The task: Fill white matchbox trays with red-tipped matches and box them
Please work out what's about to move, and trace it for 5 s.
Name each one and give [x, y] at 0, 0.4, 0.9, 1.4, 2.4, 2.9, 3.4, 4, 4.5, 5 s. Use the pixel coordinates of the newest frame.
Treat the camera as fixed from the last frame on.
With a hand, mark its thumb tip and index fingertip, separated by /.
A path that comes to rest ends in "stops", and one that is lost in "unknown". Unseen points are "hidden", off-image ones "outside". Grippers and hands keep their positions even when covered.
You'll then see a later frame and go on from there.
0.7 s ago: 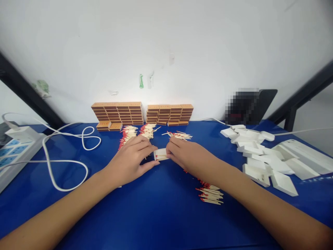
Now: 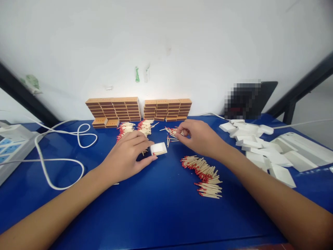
small bunch of red-tipped matches: [172, 140] [172, 141] [168, 141] [161, 152] hidden hidden hidden hidden hidden hidden
right hand: [176, 135]/[179, 139] [175, 140]/[178, 144] [168, 142]/[171, 146] [166, 147]/[168, 149] [177, 140]/[181, 142] [170, 142]/[170, 140] [174, 139]/[175, 143] [175, 132]/[176, 134] [175, 137]/[177, 139] [172, 138]/[174, 141]

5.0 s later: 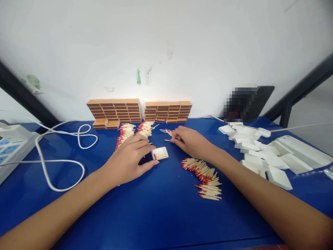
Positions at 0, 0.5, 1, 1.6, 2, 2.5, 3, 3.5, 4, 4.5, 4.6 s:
small bunch of red-tipped matches: [170, 140] [165, 137] [166, 142] [166, 143] [161, 153] hidden hidden hidden hidden hidden hidden
small bunch of red-tipped matches: hidden hidden hidden hidden hidden [166, 136] [170, 145] [177, 147] stops
right hand: [172, 139]/[175, 142] [168, 136]/[167, 137] [167, 142]/[168, 144] [168, 141]/[169, 144] [165, 146]/[165, 149] [169, 138]/[170, 136] [173, 145]/[175, 146] [173, 138]/[174, 141] [177, 134]/[177, 138] [179, 147]/[182, 149] [178, 148]/[181, 149]

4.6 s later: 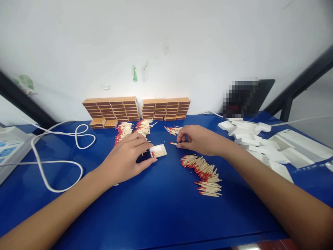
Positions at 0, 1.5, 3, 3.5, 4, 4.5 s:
small bunch of red-tipped matches: hidden [177, 135] [171, 152] [159, 151] hidden hidden
right hand: [177, 145]/[180, 146] [180, 134]/[178, 135] [177, 148]/[178, 153] [164, 151]/[164, 154] [179, 135]/[178, 137] [177, 134]/[178, 137]

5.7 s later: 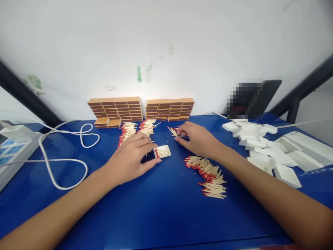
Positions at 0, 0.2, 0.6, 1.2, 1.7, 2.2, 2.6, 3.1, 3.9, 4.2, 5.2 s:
small bunch of red-tipped matches: hidden [175, 136] [172, 143] [173, 145] [173, 145] [173, 145] [173, 145] [174, 142] [164, 149] hidden hidden
right hand: [177, 137]/[179, 136] [180, 137]/[181, 140] [175, 142]/[179, 146] [180, 135]/[181, 138] [185, 137]/[186, 140] [182, 134]/[185, 138] [180, 137]/[182, 140] [177, 140]/[181, 144] [169, 147]/[174, 150] [168, 145]/[170, 147] [185, 134]/[188, 137]

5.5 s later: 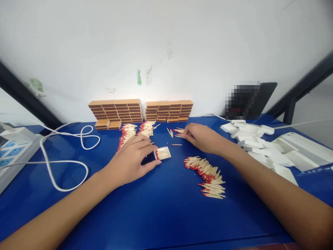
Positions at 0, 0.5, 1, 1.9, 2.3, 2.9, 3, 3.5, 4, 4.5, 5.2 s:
white matchbox tray: [162, 153] [162, 153] [163, 152] [163, 153] [163, 153] [166, 161] [166, 162] [166, 162] [162, 156] stops
red-tipped match: hidden hidden hidden hidden [156, 141] [156, 141] [156, 142] [156, 141] [165, 147] [162, 155] hidden
small bunch of red-tipped matches: hidden hidden [170, 132] [170, 131] [167, 136] stops
left hand: [160, 160]/[160, 150] [160, 160]/[160, 150] [160, 161]/[159, 150] [161, 160]/[160, 150] [161, 160]/[160, 150] [163, 167]/[164, 159] [163, 167]/[163, 159] [163, 167]/[163, 160] [162, 163]/[159, 155] stops
right hand: [185, 134]/[187, 138] [181, 140]/[183, 145] [177, 141]/[180, 146] [172, 133]/[177, 135] [178, 134]/[179, 138] [161, 140]/[162, 143] [159, 140]/[161, 142] [160, 142]/[162, 141] [168, 143]/[173, 146] [167, 154]/[171, 157] [171, 137]/[172, 139]

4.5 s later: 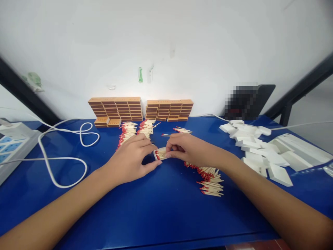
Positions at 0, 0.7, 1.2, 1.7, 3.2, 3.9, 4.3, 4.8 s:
small bunch of red-tipped matches: [166, 135] [167, 138] [162, 151] hidden hidden hidden hidden hidden
small bunch of red-tipped matches: hidden hidden hidden [182, 133] [182, 135] [164, 151] [164, 154] hidden
right hand: [167, 153]/[171, 156] [171, 136]/[172, 138] [167, 149]/[169, 152] [184, 131]/[185, 133] [185, 135]/[186, 136] [168, 149]/[170, 152] [165, 150]/[166, 153] [191, 129]/[188, 131]

